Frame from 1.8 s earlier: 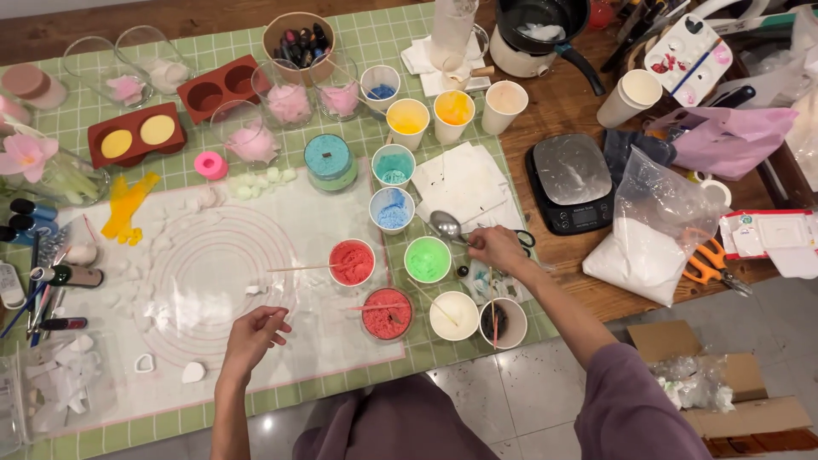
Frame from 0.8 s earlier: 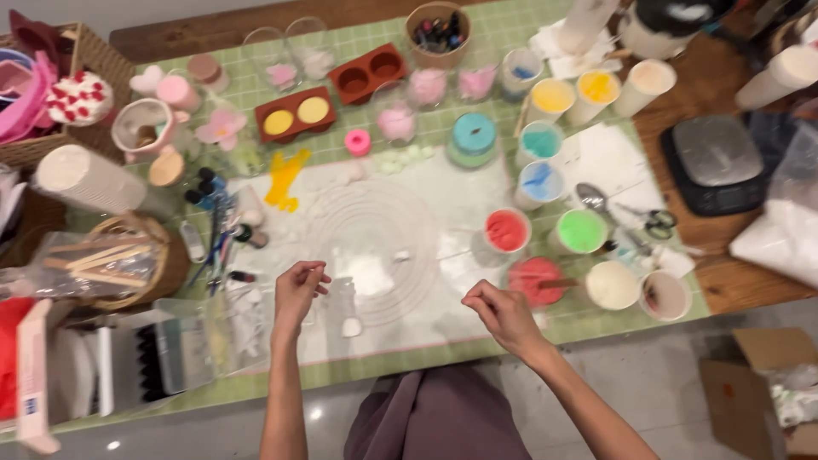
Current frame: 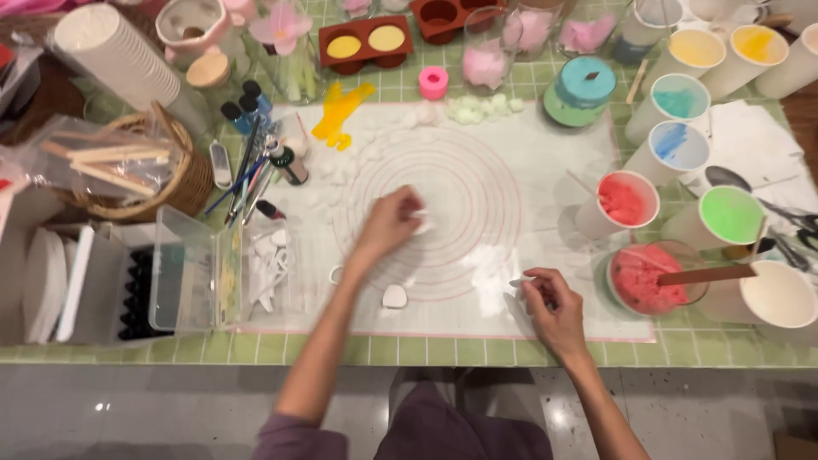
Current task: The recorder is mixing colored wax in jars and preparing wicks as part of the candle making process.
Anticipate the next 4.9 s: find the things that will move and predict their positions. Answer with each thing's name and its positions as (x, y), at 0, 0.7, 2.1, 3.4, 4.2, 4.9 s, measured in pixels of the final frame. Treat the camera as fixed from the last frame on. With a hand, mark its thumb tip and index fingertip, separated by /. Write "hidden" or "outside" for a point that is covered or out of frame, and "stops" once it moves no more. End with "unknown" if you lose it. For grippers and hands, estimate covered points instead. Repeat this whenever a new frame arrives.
white petal-shaped mold: (419, 220) (256, 254) stops
glass jar of red wax with wooden wick: (649, 279) (649, 279) (520, 196) (435, 211) (437, 202) (438, 203)
pink stirring stick: (535, 163) (535, 163) (535, 163) (411, 184) (433, 177) (443, 175)
left hand: (417, 220)/(417, 208) (408, 213)/(406, 183) (472, 194)/(491, 190) (388, 169)/(394, 164) (413, 137)/(422, 154) (444, 139)/(446, 157)
right hand: (525, 287)/(526, 275) (483, 245)/(479, 219) (494, 222)/(548, 162) (431, 251)/(490, 178) (442, 235)/(469, 190) (441, 235)/(469, 189)

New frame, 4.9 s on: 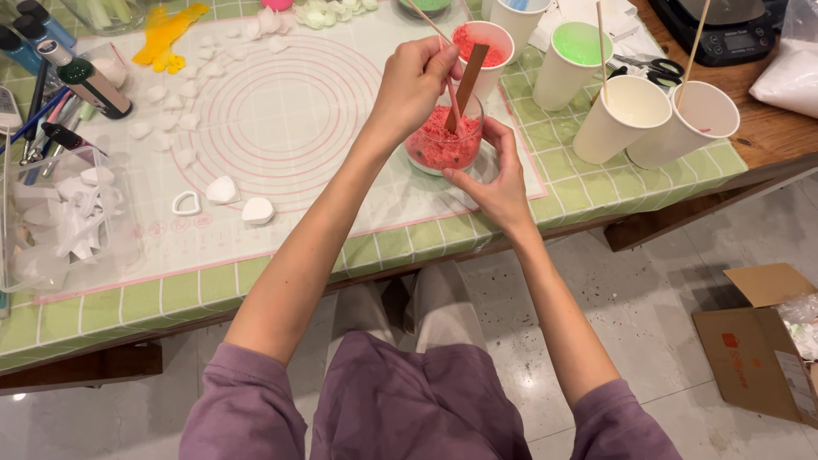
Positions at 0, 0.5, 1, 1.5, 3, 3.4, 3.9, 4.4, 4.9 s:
glass jar of red wax with wooden wick: (444, 135) (445, 139) (447, 146) (447, 146) (454, 151) (447, 146) (453, 142) (462, 142) (460, 148)
pink stirring stick: (451, 93) (442, 102) (449, 112) (455, 113) (461, 115) (439, 105) (426, 104) stops
left hand: (453, 47)/(455, 73) (430, 53)/(436, 80) (444, 67)/(447, 92) (456, 69)/(456, 93) (467, 71)/(466, 89) (430, 54)/(436, 81) (398, 48)/(413, 77) (392, 50)/(409, 75) (395, 62)/(407, 82)
right hand: (445, 174)/(482, 118) (442, 177)/(506, 105) (449, 186)/(494, 104) (449, 187)/(491, 105) (449, 188)/(492, 106) (434, 191)/(494, 106) (470, 180)/(496, 99) (459, 190)/(493, 104) (461, 197)/(524, 113)

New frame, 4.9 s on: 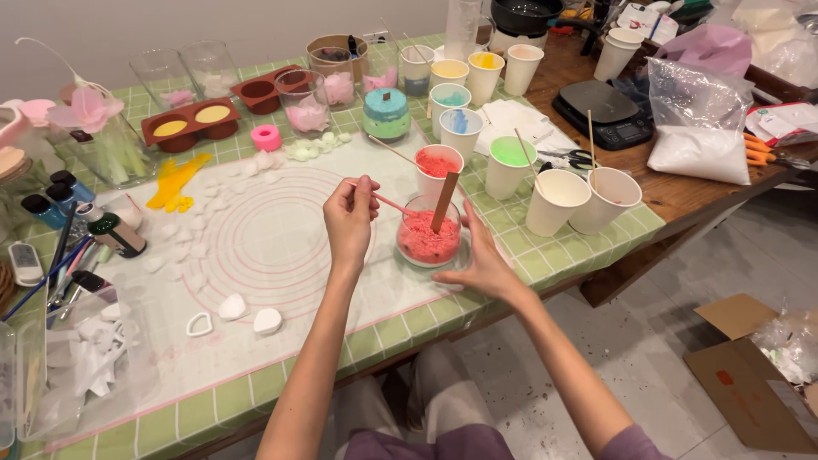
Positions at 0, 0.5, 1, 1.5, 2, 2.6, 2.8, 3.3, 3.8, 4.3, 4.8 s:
pink stirring stick: (394, 204) (402, 204) (407, 208) (416, 215) stops
paper cup of black wax: (607, 198) (607, 198) (607, 198) (607, 198) (607, 198) (607, 198) (619, 192) (619, 223) (522, 234) (518, 230) (515, 248)
pink stirring stick: hidden hidden hidden hidden hidden hidden hidden (628, 230) (628, 230) (565, 248) (506, 265)
wooden skewer with dark tip: (592, 148) (592, 148) (592, 148) (592, 148) (592, 148) (610, 146) (630, 151) (638, 206) (548, 225) (560, 197) (573, 234)
left hand: (365, 178)/(376, 191) (374, 183)/(387, 191) (378, 184)/(392, 192) (380, 187)/(373, 188) (563, 160)/(554, 144) (618, 212)/(617, 187) (645, 225)/(642, 196) (618, 242)/(618, 239) (513, 248)/(515, 233) (516, 239)/(518, 232) (503, 259)/(516, 249)
right hand: (435, 275)/(473, 200) (411, 266)/(454, 222) (435, 274)/(481, 222) (627, 226)/(623, 225) (651, 139)/(646, 132) (601, 158)/(596, 157) (624, 159)/(616, 160) (663, 189)/(650, 190) (563, 214)/(557, 210) (523, 266)/(537, 211) (518, 279)/(535, 231)

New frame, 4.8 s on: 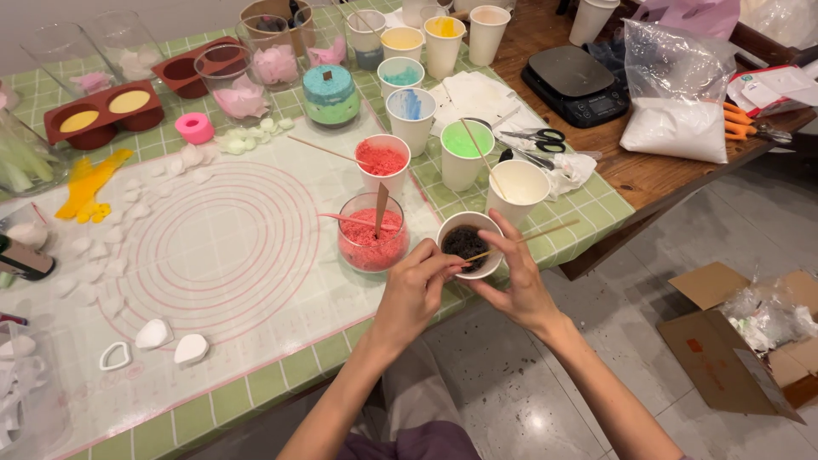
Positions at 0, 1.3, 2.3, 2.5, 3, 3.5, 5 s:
paper cup of black wax: (469, 245) (467, 250) (466, 244) (469, 245) (469, 242) (465, 213) (488, 211)
pink stirring stick: (458, 267) (460, 259) (463, 249) (467, 252) (454, 255) (409, 226) hidden
wooden skewer with dark tip: (521, 240) (516, 249) (518, 248) (520, 249) (520, 244) (507, 204) (540, 195)
left hand: (446, 268)/(460, 258) (444, 260)/(450, 255) (448, 273)/(459, 253) (447, 266)/(454, 255) (426, 260)/(434, 254) (364, 232)/(378, 226) (488, 209)/(481, 209)
right hand: (470, 283)/(484, 233) (468, 283)/(477, 231) (466, 278)/(479, 219) (470, 279)/(480, 220) (469, 275)/(483, 215) (460, 244)/(485, 181) (498, 242)/(514, 214)

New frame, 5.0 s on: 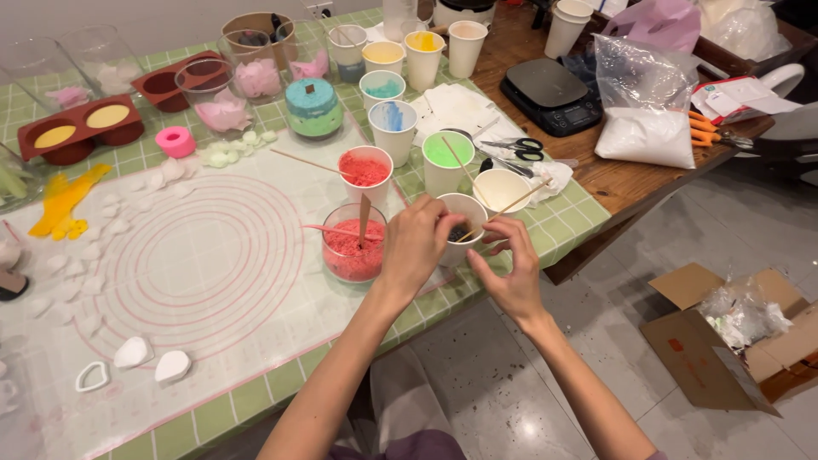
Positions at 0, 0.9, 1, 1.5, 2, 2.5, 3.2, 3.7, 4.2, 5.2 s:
paper cup of black wax: (460, 224) (453, 233) (450, 240) (444, 265) (444, 264) (445, 261) (454, 238) (449, 257) stops
pink stirring stick: hidden hidden hidden (423, 265) (435, 281) (438, 281) (424, 251) (425, 247) (377, 239) (338, 228)
wooden skewer with dark tip: (509, 207) (491, 216) (489, 223) (482, 255) (483, 255) (482, 252) (494, 230) (509, 235) stops
plain wooden skewer: (464, 170) (464, 170) (464, 170) (464, 170) (464, 170) (464, 170) (464, 170) (464, 170) (462, 165) (562, 107)
left hand: (459, 221)/(453, 221) (444, 225)/(427, 229) (441, 231)/(423, 236) (436, 262)/(421, 270) (433, 281)/(422, 293) (423, 281)/(415, 299) (401, 243)/(403, 267) (401, 237)/(403, 262) (328, 233)/(340, 254) (304, 195)/(300, 218)
right hand: (471, 254)/(484, 225) (445, 263)/(476, 215) (445, 271)/(473, 225) (448, 289)/(471, 254) (448, 288)/(476, 253) (448, 286)/(479, 249) (450, 269)/(487, 232) (533, 175)/(529, 164) (468, 181)/(465, 177) (572, 98)/(558, 109)

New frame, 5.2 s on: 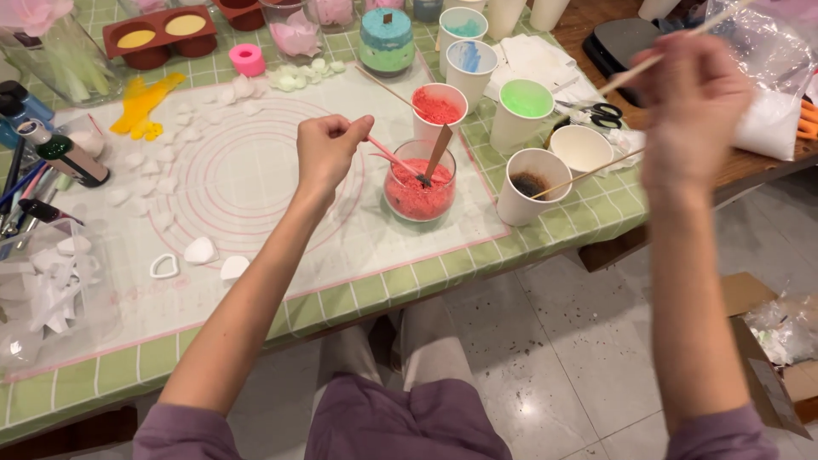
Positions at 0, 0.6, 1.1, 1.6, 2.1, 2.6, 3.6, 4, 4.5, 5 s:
pink stirring stick: (395, 158) (401, 159) (404, 163) stops
plain wooden skewer: (665, 54) (521, 116) (505, 130) (497, 128) (495, 127) (490, 132) stops
left hand: (367, 118)/(360, 143) (387, 121)/(379, 136) (391, 122)/(383, 140) (398, 126)/(387, 145) stops
right hand: (681, 41)/(662, 53) (527, 106)/(516, 112) (514, 116)/(504, 120) (506, 115)/(494, 117) (500, 116)/(489, 118) (496, 119)/(485, 123) (499, 116)/(488, 121) (493, 117)/(482, 121) stops

